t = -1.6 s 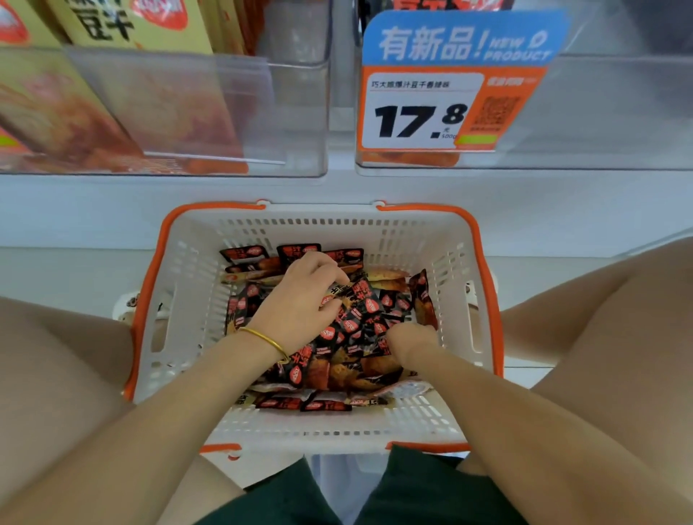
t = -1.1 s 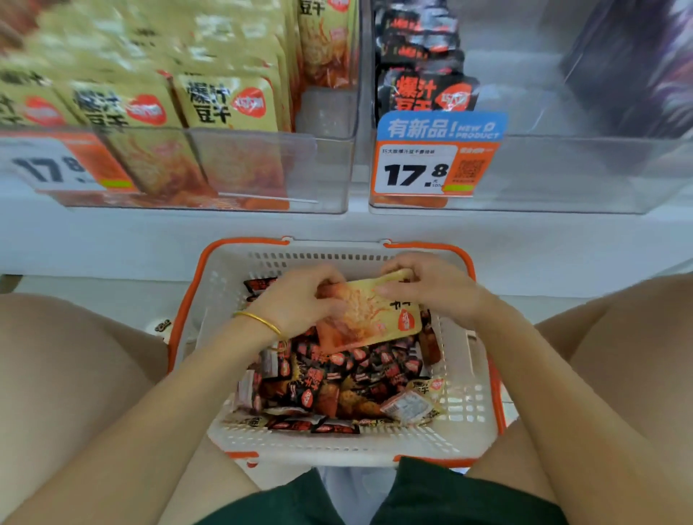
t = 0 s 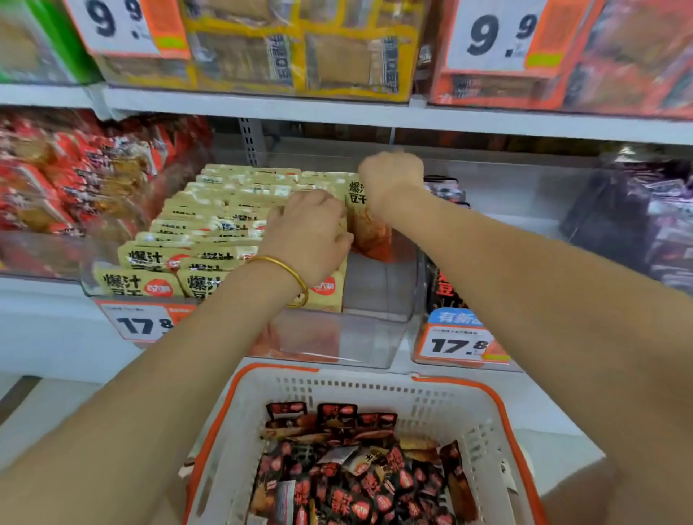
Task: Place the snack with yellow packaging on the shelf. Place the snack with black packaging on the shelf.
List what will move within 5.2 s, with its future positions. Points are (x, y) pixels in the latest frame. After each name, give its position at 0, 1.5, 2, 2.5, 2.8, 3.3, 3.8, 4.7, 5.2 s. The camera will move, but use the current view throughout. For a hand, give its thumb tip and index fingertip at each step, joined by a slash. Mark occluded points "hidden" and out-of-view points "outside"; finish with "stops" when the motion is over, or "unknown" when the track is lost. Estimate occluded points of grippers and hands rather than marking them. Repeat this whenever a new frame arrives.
yellow snack packet: (369, 220) (369, 227) (356, 198) (371, 204) (367, 201) (387, 224) stops
black snack packet: hidden hidden hidden hidden hidden hidden hidden (364, 506) (411, 491)
left hand: (349, 227)/(342, 208) (351, 235)/(341, 216) (343, 229)/(338, 215) (338, 228)/(334, 215) (338, 227)/(334, 216) (359, 394)/(368, 375) (341, 428)/(349, 423) (343, 443)/(349, 437) (405, 471)/(399, 439)
right hand: (387, 186)/(374, 175) (365, 184)/(361, 180) (373, 196)/(369, 185) (341, 244)/(350, 219) (348, 239)/(353, 231) (399, 399)/(371, 381) (394, 492)/(377, 466) (378, 501)/(367, 489) (435, 452)/(430, 450)

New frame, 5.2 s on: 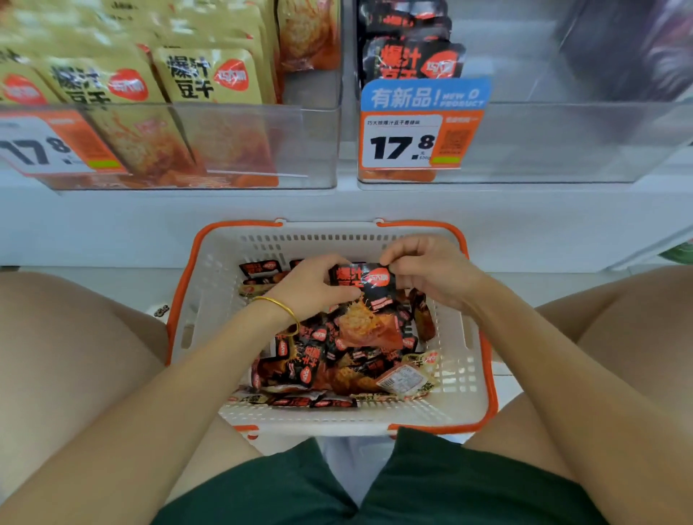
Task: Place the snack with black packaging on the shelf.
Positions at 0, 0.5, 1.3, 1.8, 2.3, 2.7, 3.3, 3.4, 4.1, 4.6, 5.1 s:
black snack packet: (366, 304) (520, 38) (427, 67) (420, 54) stops
black snack packet: hidden hidden hidden hidden hidden (353, 324) (363, 298) (373, 277) outside (445, 54) (422, 71)
left hand: (361, 290)/(357, 267) (415, 10)/outside (385, 58)/(392, 53) (358, 99)/(378, 79) (311, 277)/(322, 279) (313, 274)/(323, 273) (354, 282)/(357, 255) (361, 261)/(362, 251) outside (405, 17)/(421, 6) (385, 38)/(390, 41)
right hand: (390, 271)/(382, 266) (528, 60)/(534, 29) (443, 88)/(472, 74) (507, 27)/outside (374, 309)/(373, 306) (368, 331)/(367, 317) (398, 281)/(374, 276) (402, 263)/(391, 240) (474, 1)/outside (476, 26)/(462, 33) (455, 62)/(445, 82)

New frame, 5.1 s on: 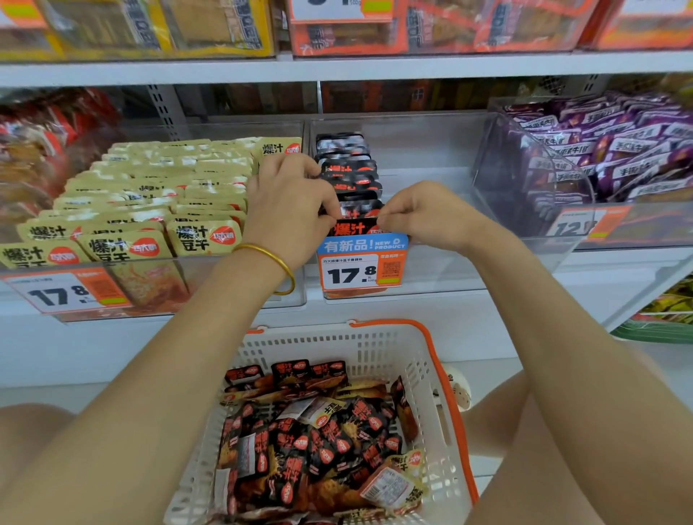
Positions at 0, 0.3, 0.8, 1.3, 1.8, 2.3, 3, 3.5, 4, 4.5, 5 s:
black snack packet: hidden hidden hidden hidden (347, 379) (342, 374) (435, 160) (391, 172) (384, 165) (385, 173) (385, 173)
left hand: (329, 210)/(333, 211) (323, 213)/(330, 207) (303, 349)/(312, 343) (301, 365)/(314, 359) (313, 368)/(316, 351) (322, 388)/(323, 383) (342, 161)/(341, 151) (355, 161)/(342, 145) (357, 161)/(340, 157) (340, 298)/(364, 285) (307, 366)/(321, 363)
right hand: (380, 221)/(376, 232) (379, 212)/(381, 220) (361, 343)/(355, 343) (373, 396)/(362, 392) (370, 359)/(357, 365) (375, 374)/(377, 369) (433, 169)/(435, 162) (392, 173)/(400, 167) (388, 174)/(404, 166) (411, 281)/(422, 278) (394, 414)/(392, 422)

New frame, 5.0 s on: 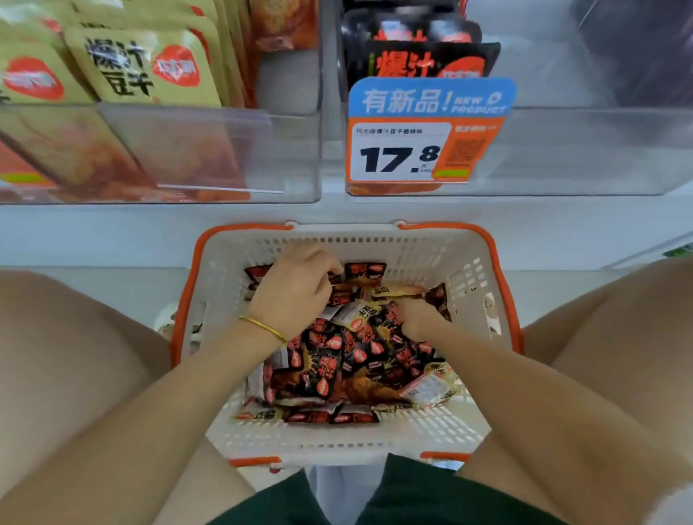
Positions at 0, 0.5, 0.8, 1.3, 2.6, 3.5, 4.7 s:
black snack packet: hidden (384, 330) (387, 329) (567, 181) outside stops
left hand: (317, 277)/(333, 274) (333, 289)/(347, 283) (381, 318)/(383, 289) (545, 117)/(495, 111) outside (337, 299)/(342, 277) outside
right hand: (407, 325)/(405, 332) (406, 332)/(394, 321) (425, 316)/(387, 310) (553, 204)/(554, 195) outside (368, 352)/(370, 350) (692, 75)/outside

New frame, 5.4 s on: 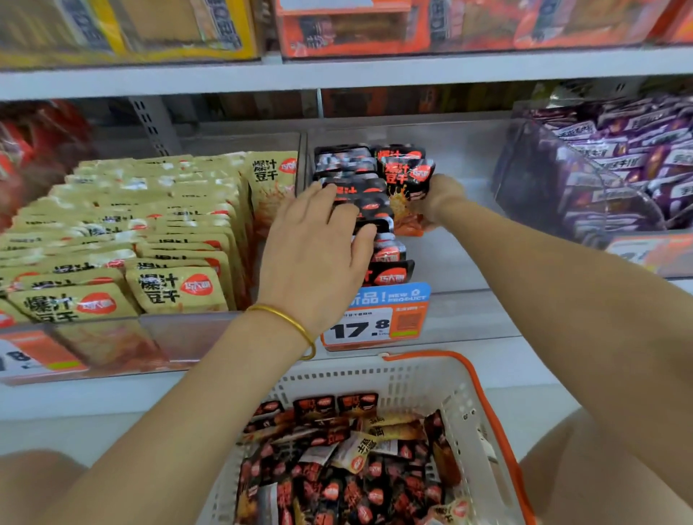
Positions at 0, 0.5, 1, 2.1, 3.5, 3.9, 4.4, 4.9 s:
black snack packet: (407, 196) (402, 190) (402, 212) (402, 212) hidden hidden hidden hidden
black snack packet: hidden hidden hidden (388, 467) (406, 195) (401, 189) stops
left hand: (365, 221)/(347, 218) (361, 216)/(350, 212) (376, 381)/(395, 364) (347, 435)/(353, 410) (364, 200)/(346, 195) (357, 201)/(350, 179) (370, 209)/(368, 191) (335, 439)/(347, 437)
right hand: (406, 201)/(414, 200) (408, 207)/(421, 206) (439, 344)/(446, 339) (397, 441)/(403, 449) (401, 205)/(415, 199) (406, 200)/(418, 185) (424, 184)/(448, 173) (382, 458)/(388, 460)

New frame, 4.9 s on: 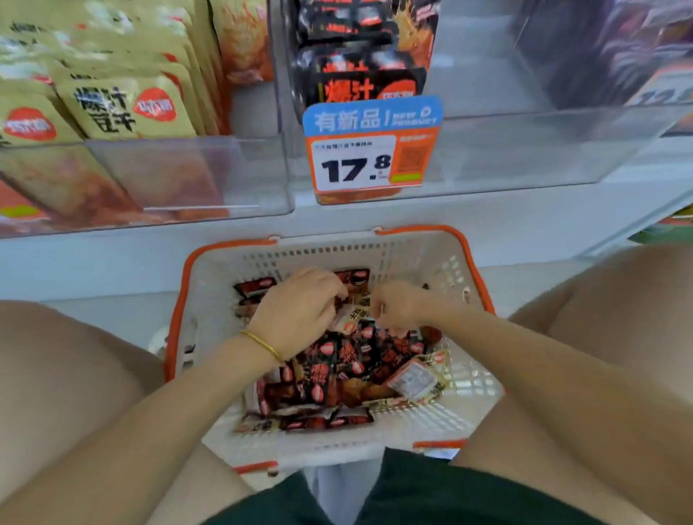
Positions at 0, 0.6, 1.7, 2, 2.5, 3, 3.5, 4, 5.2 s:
black snack packet: hidden (349, 359) outside (421, 40) (407, 28) (412, 7) stops
black snack packet: hidden hidden hidden hidden hidden hidden (312, 377) (331, 348) (423, 39)
left hand: (329, 297)/(341, 298) (319, 302)/(328, 297) outside outside outside (352, 269)/(373, 248) (308, 304)/(306, 299) (330, 324)/(326, 294) outside
right hand: (373, 316)/(378, 319) (355, 362)/(348, 359) outside (425, 57)/(429, 47) (409, 41)/(443, 28) (404, 246)/(416, 243) (320, 384)/(314, 377) (344, 305)/(331, 322) (423, 64)/(438, 55)

